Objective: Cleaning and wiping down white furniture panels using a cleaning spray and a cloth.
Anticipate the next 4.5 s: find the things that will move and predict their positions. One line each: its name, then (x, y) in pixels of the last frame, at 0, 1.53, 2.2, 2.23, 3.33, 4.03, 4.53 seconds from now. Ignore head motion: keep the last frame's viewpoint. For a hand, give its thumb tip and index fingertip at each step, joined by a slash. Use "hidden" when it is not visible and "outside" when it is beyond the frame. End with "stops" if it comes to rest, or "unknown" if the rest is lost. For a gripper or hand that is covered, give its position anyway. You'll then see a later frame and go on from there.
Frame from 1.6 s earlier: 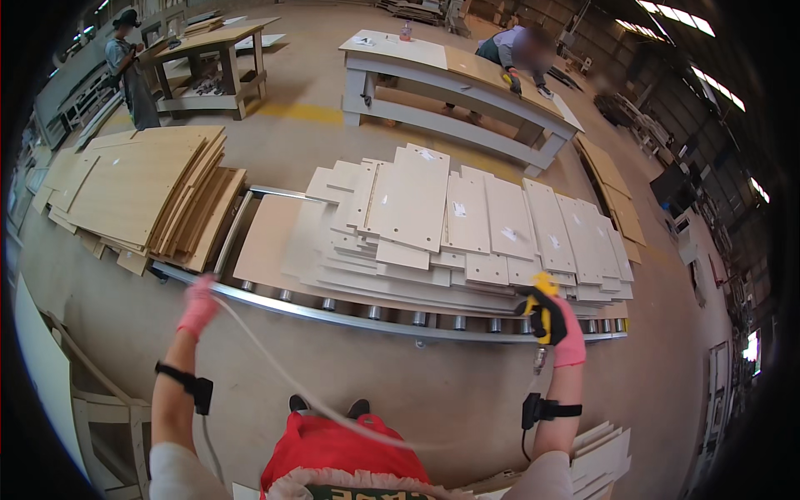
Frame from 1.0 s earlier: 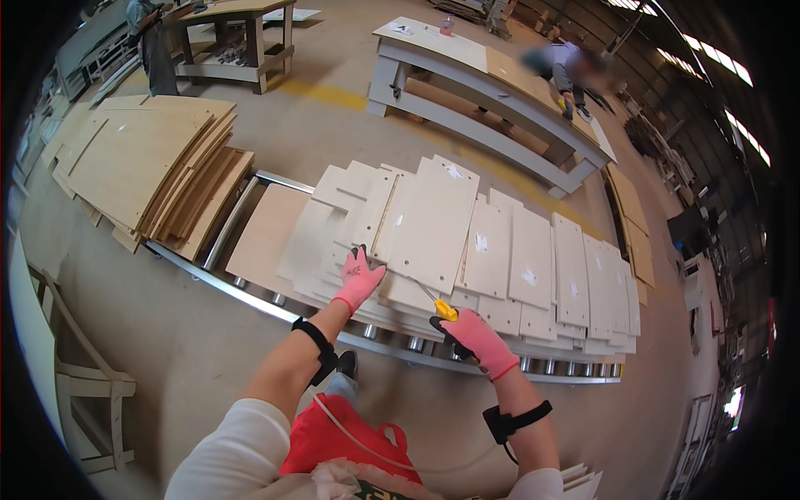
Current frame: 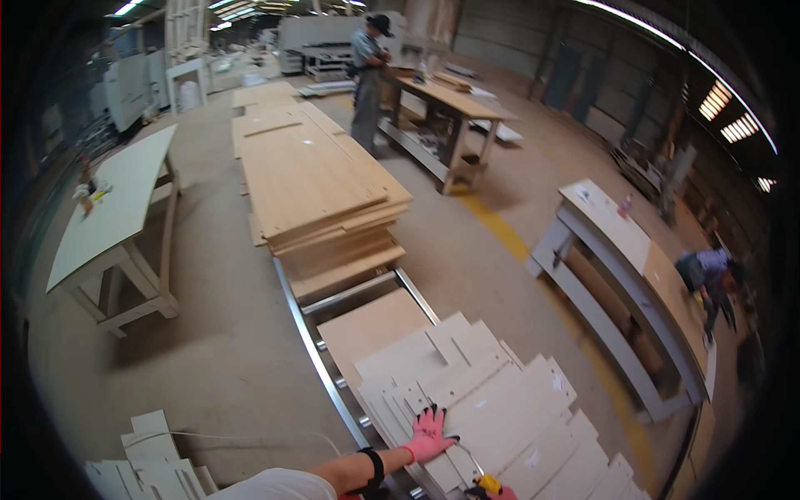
yellow air blow gun with hose: (489, 484) hidden (419, 385) (411, 382) (307, 434) stops
long white drilled panel: (506, 427) (506, 427) (506, 427) (506, 427) (506, 427) (513, 430) (486, 418)
long white drilled panel: (540, 460) (540, 460) (540, 460) (540, 460) (540, 460) (540, 460) (518, 454)
left hand: (455, 438)/(437, 410) (438, 458)/(438, 430) (424, 464)/(431, 462) (408, 459)/(415, 456) (399, 428)/(397, 426) (416, 450)/(424, 444) (425, 429)/(432, 442)
right hand: (491, 493)/(487, 483) (479, 473)/(479, 473) (407, 389)/(411, 389) (406, 389)/(410, 388) (476, 487)/(495, 478) (443, 480)/(471, 482) outside

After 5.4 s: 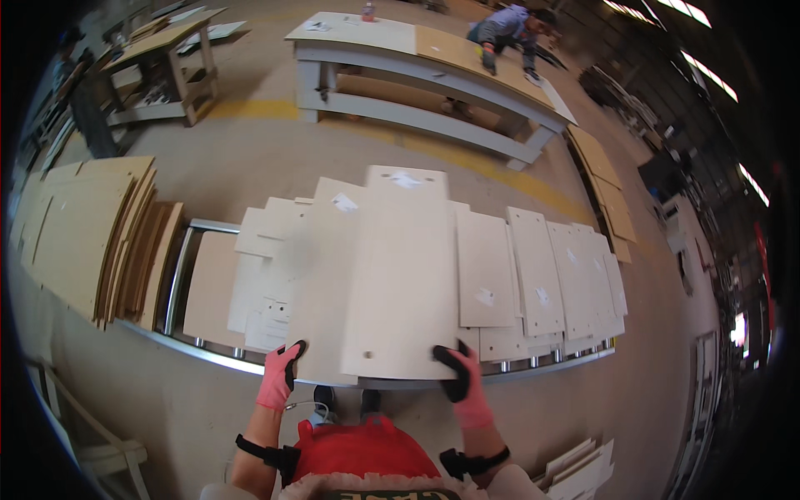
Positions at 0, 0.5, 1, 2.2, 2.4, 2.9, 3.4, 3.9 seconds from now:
long white drilled panel: (402, 272) (337, 286) (333, 285) (333, 284) (330, 286) (346, 207) stops
short white grooved panel: hidden (426, 275) (427, 273) (433, 262) (368, 252) (338, 274) stops
plain white panel with label: (485, 269) (485, 269) (485, 269) (485, 269) (485, 269) (485, 269) (484, 270) (445, 311)
left hand: (298, 346)/(302, 345) (292, 342)/(308, 342) (284, 343)/(291, 341) (283, 332)/(289, 330) (287, 326)/(294, 324) (291, 306)/(291, 289) (300, 312)/(288, 287) (398, 378)/(390, 376)
right hand: (436, 372)/(433, 349) (360, 353)/(357, 346) (381, 328)/(407, 303) (448, 323)/(465, 301) (378, 327)/(395, 296) (296, 356)/(302, 324) (455, 310)/(482, 297) (458, 369)/(474, 360)

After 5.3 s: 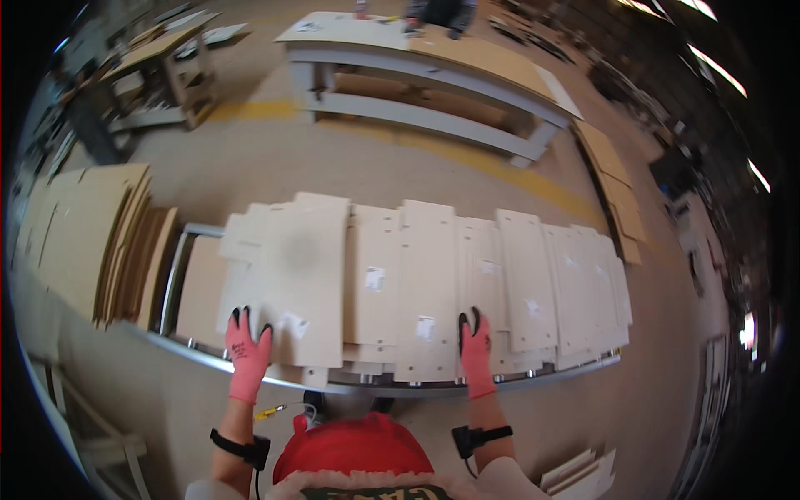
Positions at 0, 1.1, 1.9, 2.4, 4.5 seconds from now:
plain white panel with label: (304, 294) (286, 284) hidden hidden hidden
white panel with corner holes: (526, 281) (497, 298) (294, 309) (294, 294) (296, 293)
small white grooved panel: hidden hidden (516, 277) (516, 277) (444, 288)
left hand: (264, 334)/(242, 312) (242, 321)/(235, 313) (247, 336)/(254, 326) (259, 324)/(242, 309) (263, 315)/(269, 315)
right hand: (459, 320)/(471, 311) (504, 355)/(503, 353) (331, 380)/(322, 371) (407, 348)/(419, 334) (463, 359)/(459, 350)

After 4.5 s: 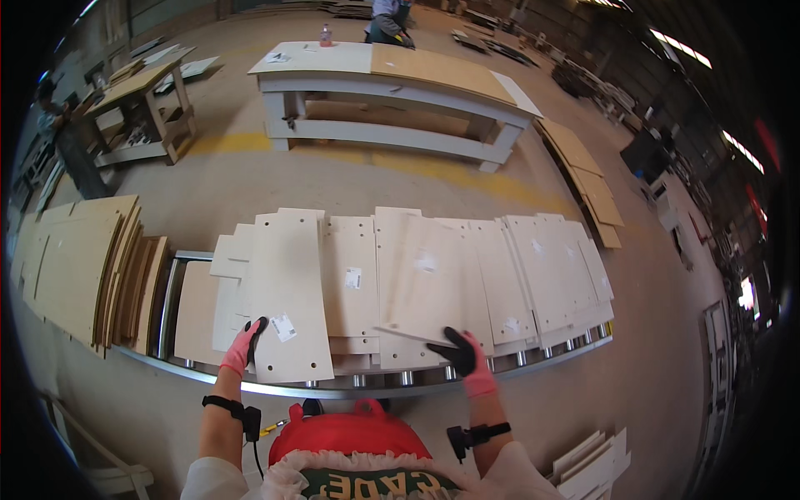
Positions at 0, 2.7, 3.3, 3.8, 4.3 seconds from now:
small white grooved panel: (422, 278) (282, 289) (282, 289) hidden hidden
long white drilled panel: hidden (566, 458) (428, 268) (277, 291) (288, 288)
left hand: (260, 318)/(266, 320) (247, 276)/(244, 263) (397, 310)/(394, 295) (245, 305)/(252, 296) (256, 294)/(248, 290)
right hand: (447, 342)/(443, 334) (598, 489)/(596, 485) (464, 383)/(469, 366) (330, 394)/(327, 375) (331, 368)/(330, 362)

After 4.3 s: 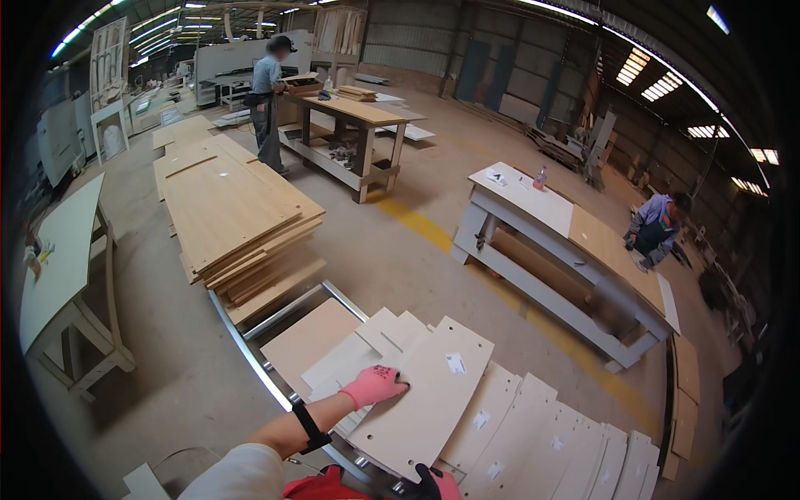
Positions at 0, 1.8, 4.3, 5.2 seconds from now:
long white drilled panel: (425, 395) (420, 394) (442, 382) (455, 399)
left hand: (404, 388)/(395, 377) (337, 375)/(337, 365) (269, 424)/(267, 413) (154, 359)/(166, 358)
right hand: (421, 476)/(421, 470) outside (445, 446)/(454, 436) (156, 379)/(162, 374)

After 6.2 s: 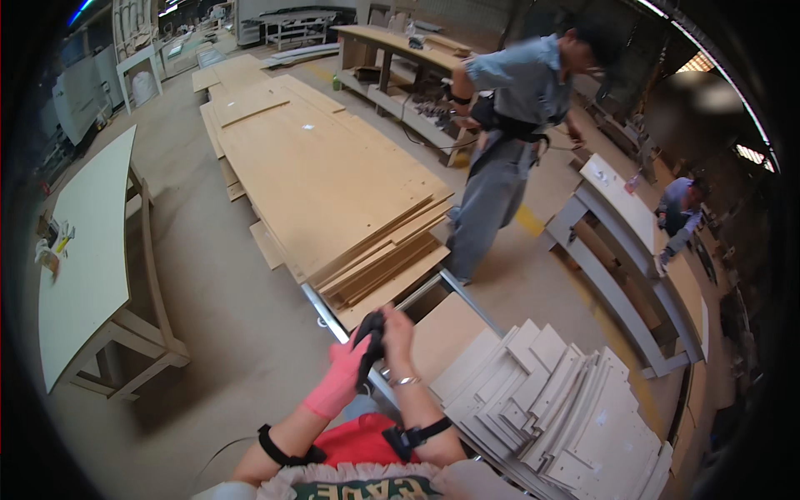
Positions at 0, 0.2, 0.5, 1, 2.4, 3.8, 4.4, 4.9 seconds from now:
pair of pink and black work gloves: (364, 346) (395, 304) (382, 243) (327, 217) (335, 217) stops
thin black cable: hidden hidden (448, 165) (438, 202) (512, 307) (458, 332) (526, 347) (497, 294)
black waist pouch: hidden hidden hidden (510, 125) (510, 125) (513, 194) (515, 204) (504, 216)
left hand: (373, 348)/(374, 327) (363, 329)/(376, 323) (358, 266)/(333, 246) (325, 218)/(319, 216) (497, 281)/(505, 281) (505, 202)/(522, 214) (479, 202)/(495, 212) (472, 190)/(489, 200)
right hand: (387, 308)/(376, 312) (439, 268)/(429, 268) (407, 217)/(397, 221) (403, 201)/(397, 213) (531, 325)/(522, 321) (459, 347)/(455, 344) (527, 364)/(526, 360) (490, 298)/(476, 323)

